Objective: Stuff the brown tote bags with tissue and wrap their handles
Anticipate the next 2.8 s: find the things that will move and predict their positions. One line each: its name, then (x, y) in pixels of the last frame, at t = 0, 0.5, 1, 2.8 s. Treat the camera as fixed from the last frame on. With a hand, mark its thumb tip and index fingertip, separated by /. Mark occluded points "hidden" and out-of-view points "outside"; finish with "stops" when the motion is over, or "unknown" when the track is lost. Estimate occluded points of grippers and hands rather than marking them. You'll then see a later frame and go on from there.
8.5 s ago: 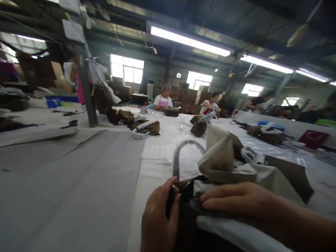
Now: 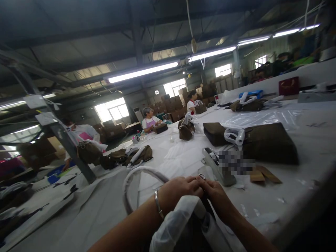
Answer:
brown tote bag with white-wrapped handles: (193, 230) (189, 235) (181, 250) (160, 224)
left hand: (201, 194)/(200, 193) (145, 251)/outside (150, 242)/(144, 216) (140, 195)/(132, 184)
right hand: (197, 178)/(190, 183) (206, 171)/(200, 174) (201, 191)/(199, 175) outside/(243, 236)

